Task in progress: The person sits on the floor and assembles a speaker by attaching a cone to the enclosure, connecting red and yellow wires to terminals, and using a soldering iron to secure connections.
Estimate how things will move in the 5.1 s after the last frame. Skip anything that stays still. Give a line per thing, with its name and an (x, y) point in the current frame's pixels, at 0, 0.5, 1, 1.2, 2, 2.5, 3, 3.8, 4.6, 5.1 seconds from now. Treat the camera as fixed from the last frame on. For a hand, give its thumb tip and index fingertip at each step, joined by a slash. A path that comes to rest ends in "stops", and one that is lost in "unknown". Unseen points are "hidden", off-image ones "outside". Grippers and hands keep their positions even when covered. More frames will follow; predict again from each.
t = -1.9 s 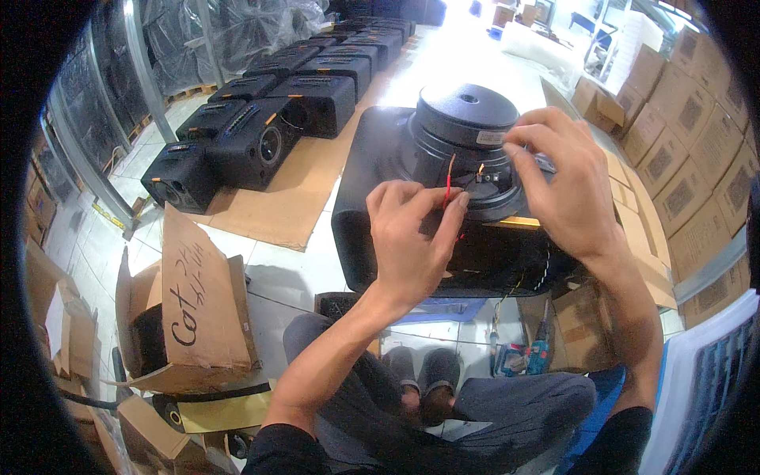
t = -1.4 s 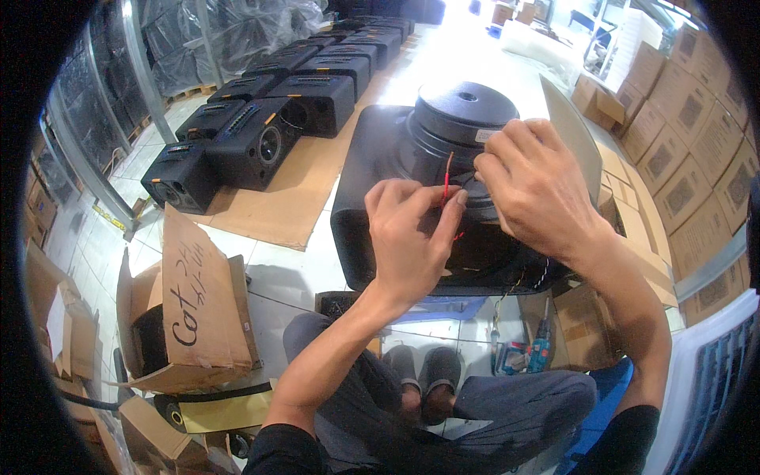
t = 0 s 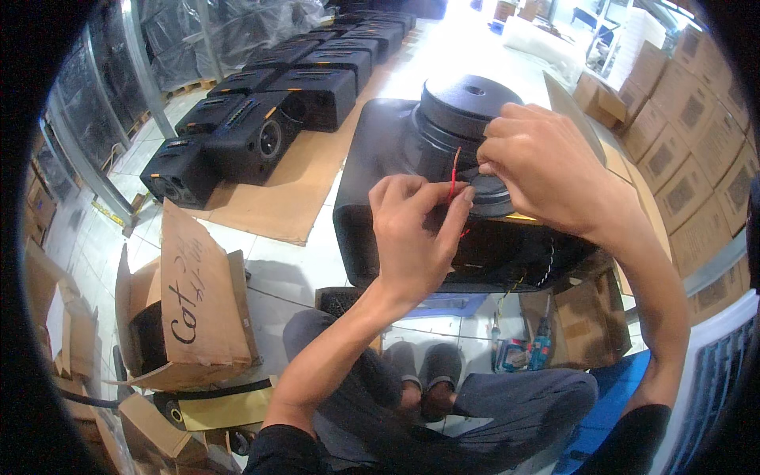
red and black twisted wire: (452, 196) (452, 194) (452, 199) (451, 202) (465, 196) (482, 187) (481, 186) (479, 219) (488, 192) (487, 191)
left hand: (462, 197)/(454, 191) (464, 201)/(454, 191) (462, 207)/(457, 190) (463, 208)/(456, 191) (455, 203)/(464, 179) (474, 199)/(476, 184) (474, 194)/(477, 180) (482, 212)/(481, 198) (485, 200)/(484, 186) (486, 201)/(486, 186)
right hand: (500, 166)/(503, 164) (488, 162)/(505, 168) (501, 161)/(503, 152) (493, 171)/(500, 164) (538, 160)/(532, 144) (509, 171)/(507, 165) (506, 166)/(506, 158) (507, 201)/(515, 189) (507, 160)/(517, 166) (505, 158)/(512, 179)

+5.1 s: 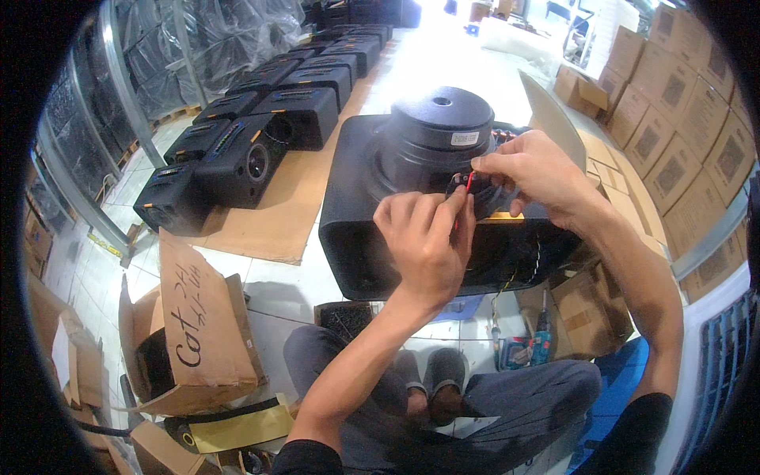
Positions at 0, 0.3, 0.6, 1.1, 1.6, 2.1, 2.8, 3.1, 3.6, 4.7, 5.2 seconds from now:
red and black twisted wire: (464, 196) (464, 198) (461, 201) (460, 201) (456, 202) (445, 196) (432, 199) (428, 192) (421, 222) (390, 212) (399, 221)
left hand: (464, 205)/(462, 191) (464, 204)/(462, 190) (462, 205)/(461, 190) (464, 204)/(459, 195) (465, 210)/(460, 193) (456, 213)/(453, 188) (446, 215)/(443, 193) (447, 216)/(446, 193) (439, 229)/(442, 206) (425, 233)/(425, 202) (431, 235)/(429, 202)
right hand: (478, 162)/(489, 181) (491, 173)/(490, 160) (488, 184)/(489, 170) (481, 183)/(490, 173) (478, 184)/(485, 175) (485, 183)/(492, 188) (479, 184)/(476, 169) (473, 182)/(479, 172) (532, 366)/(520, 352) (634, 416)/(601, 403) (587, 391)/(576, 387)

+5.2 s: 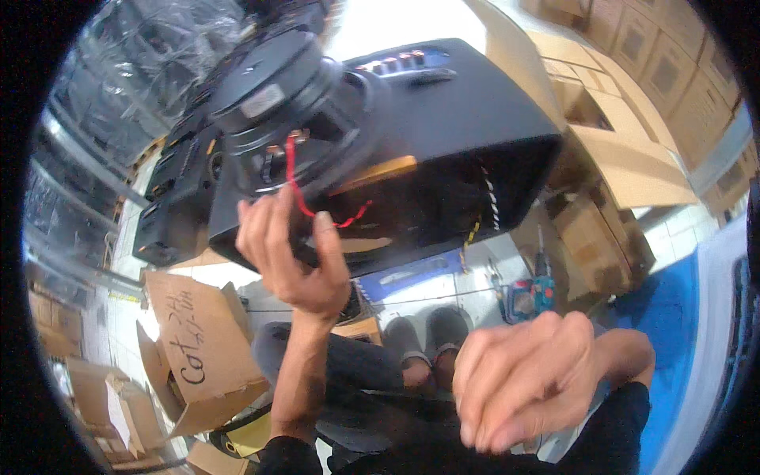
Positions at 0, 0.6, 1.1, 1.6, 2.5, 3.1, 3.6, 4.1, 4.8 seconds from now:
red and black twisted wire: (300, 204) (321, 200) (329, 196) (323, 194) stops
white and black twisted wire: (492, 201) (492, 201) (492, 201) (492, 201) (492, 201) (492, 201) (494, 207) (529, 174) (536, 167)
left hand: (317, 217)/(285, 186) (326, 210)/(309, 185) (338, 206)/(316, 173) (306, 277)/(291, 254) (359, 311)/(359, 305) (369, 312)/(366, 304) (395, 335)/(394, 327) (377, 371)/(369, 361) (287, 453)/(288, 462)
right hand: (504, 452)/(475, 449) (484, 465)/(460, 466) (431, 465)/(404, 451) (425, 456)/(418, 439) (532, 183)/(526, 184) (514, 209)/(509, 207) (506, 210)/(503, 205) (537, 193)/(531, 189) (517, 201)/(516, 201)

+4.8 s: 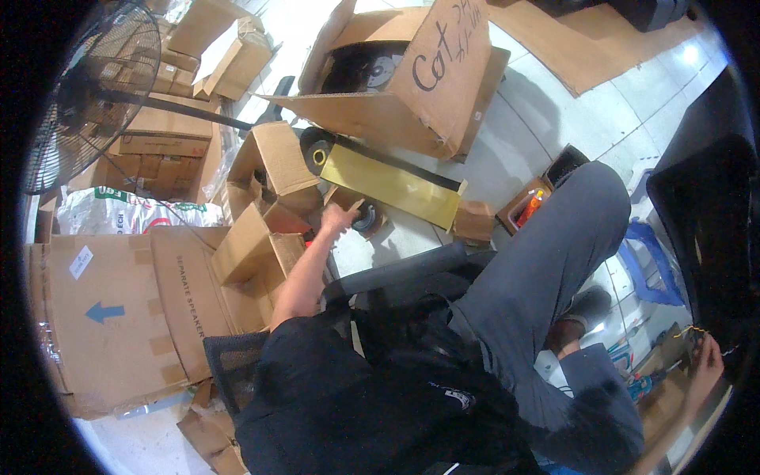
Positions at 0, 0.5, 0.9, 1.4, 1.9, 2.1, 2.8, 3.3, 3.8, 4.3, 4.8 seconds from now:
small round black tweeter: (366, 217) (361, 209) (355, 226) (435, 229) (670, 357) (667, 368) (659, 363) (668, 351) (669, 347) (671, 347) (664, 336)
left hand: (358, 210)/(344, 215) (374, 211)/(332, 212) (356, 210)/(350, 222) (351, 222)/(419, 169) (638, 362)/(670, 294) (623, 378)/(664, 309) (609, 376)/(656, 324) (637, 360)/(656, 308) (630, 368)/(657, 310) (643, 366)/(658, 311) (655, 325)/(654, 293)
right hand: (706, 342)/(703, 338) (703, 348)/(702, 341) (697, 354)/(695, 348) (692, 349)/(690, 346) (670, 380)/(687, 363) (662, 369)/(669, 356) (653, 363)/(657, 359) (645, 371)/(662, 356) (640, 369)/(649, 360) (635, 367)/(648, 357) (646, 376)/(692, 331)

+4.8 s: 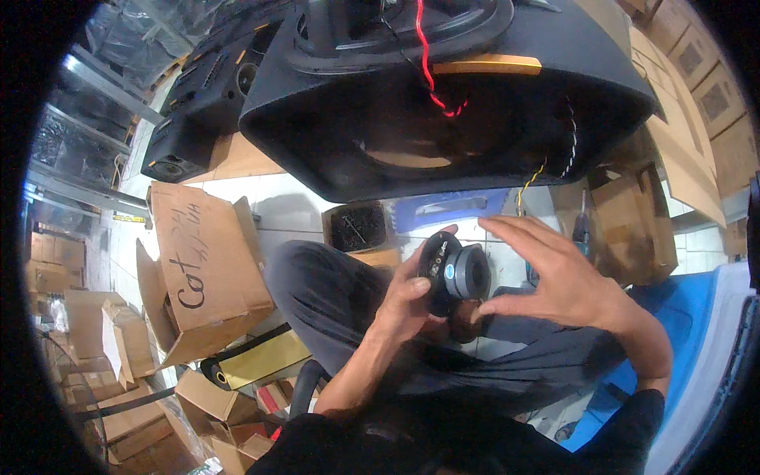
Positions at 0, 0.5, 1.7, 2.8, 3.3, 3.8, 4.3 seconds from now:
small round black tweeter: (454, 273) (460, 274) (466, 234) (473, 256) (477, 256) (466, 258) (432, 274)
left hand: (427, 283)/(447, 235) (426, 274)/(453, 240) (449, 243)/(480, 238) (467, 252)/(457, 268) (484, 250)/(453, 272) (474, 251)/(446, 260) (418, 259)/(412, 286)
right hand: (487, 310)/(487, 223) (475, 312)/(481, 246) (477, 285)/(497, 237) (527, 242)/(526, 226) (519, 266)/(512, 253) (503, 269)/(499, 254) (519, 222)/(515, 219)

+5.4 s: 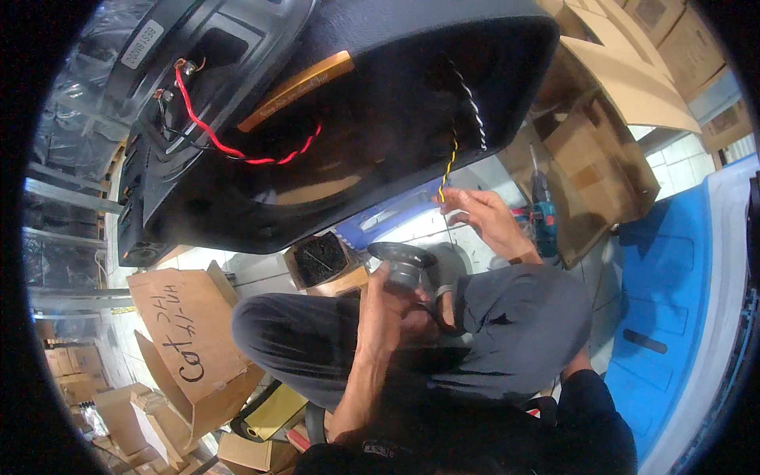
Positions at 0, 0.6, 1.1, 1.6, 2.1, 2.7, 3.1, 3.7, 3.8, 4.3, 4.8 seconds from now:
small round black tweeter: (400, 264) (388, 251) (353, 167) (346, 165) (338, 161) stops
yellow and black twisted wire: (449, 167) (459, 164) (451, 167) (464, 160) (460, 161) (452, 163) (440, 167) (438, 172) (437, 169) (432, 166) (441, 164)
left hand: (380, 262)/(405, 267) (370, 247)/(381, 251) (361, 147)/(324, 173) (347, 126)/(328, 107) (323, 139)/(308, 152) (463, 205)/(463, 205) (451, 206)/(449, 211) (449, 210)/(444, 214) (446, 206)/(439, 208) (446, 197)/(445, 191) (452, 203)/(454, 198)
right hand: (459, 203)/(444, 202) (454, 192)/(448, 197) (461, 207)/(461, 216) (481, 206)/(479, 217) (474, 211)/(474, 226) (462, 216)/(460, 224) (465, 213)/(465, 216) (462, 222)/(461, 220) (464, 219)/(466, 216) (477, 213)/(475, 212) (465, 226)/(463, 225)

